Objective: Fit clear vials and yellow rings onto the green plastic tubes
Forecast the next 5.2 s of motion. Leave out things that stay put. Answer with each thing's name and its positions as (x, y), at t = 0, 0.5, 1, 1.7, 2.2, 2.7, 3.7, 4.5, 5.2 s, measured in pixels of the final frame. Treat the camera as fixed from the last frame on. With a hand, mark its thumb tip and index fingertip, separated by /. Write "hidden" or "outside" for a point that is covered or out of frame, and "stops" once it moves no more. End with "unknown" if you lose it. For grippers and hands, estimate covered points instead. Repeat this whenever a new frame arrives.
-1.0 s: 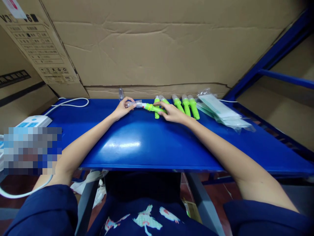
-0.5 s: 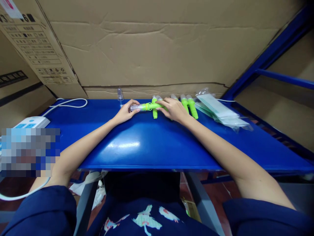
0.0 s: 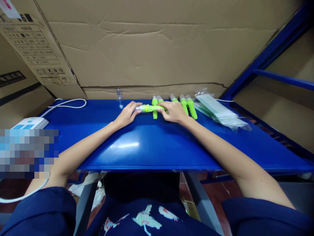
green plastic tube: (153, 108) (152, 110) (153, 110) (154, 111) (153, 112) (147, 105) stops
clear vial: (138, 109) (138, 110) (141, 109) (143, 111) (141, 111) (129, 105) (127, 104) (129, 106) (129, 108)
left hand: (140, 111)/(142, 104) (145, 114)/(141, 107) (146, 113)/(144, 108) (147, 115)/(144, 109) (151, 119)/(143, 108) (140, 108)/(133, 106) (137, 106)/(130, 104) (139, 110)/(131, 105) (140, 110)/(130, 110)
right hand: (158, 109)/(156, 106) (155, 109)/(156, 109) (149, 114)/(155, 109) (150, 113)/(154, 112) (151, 109)/(151, 99) (155, 110)/(154, 101) (155, 104)/(160, 107) (156, 105)/(160, 108) (155, 107)/(157, 103)

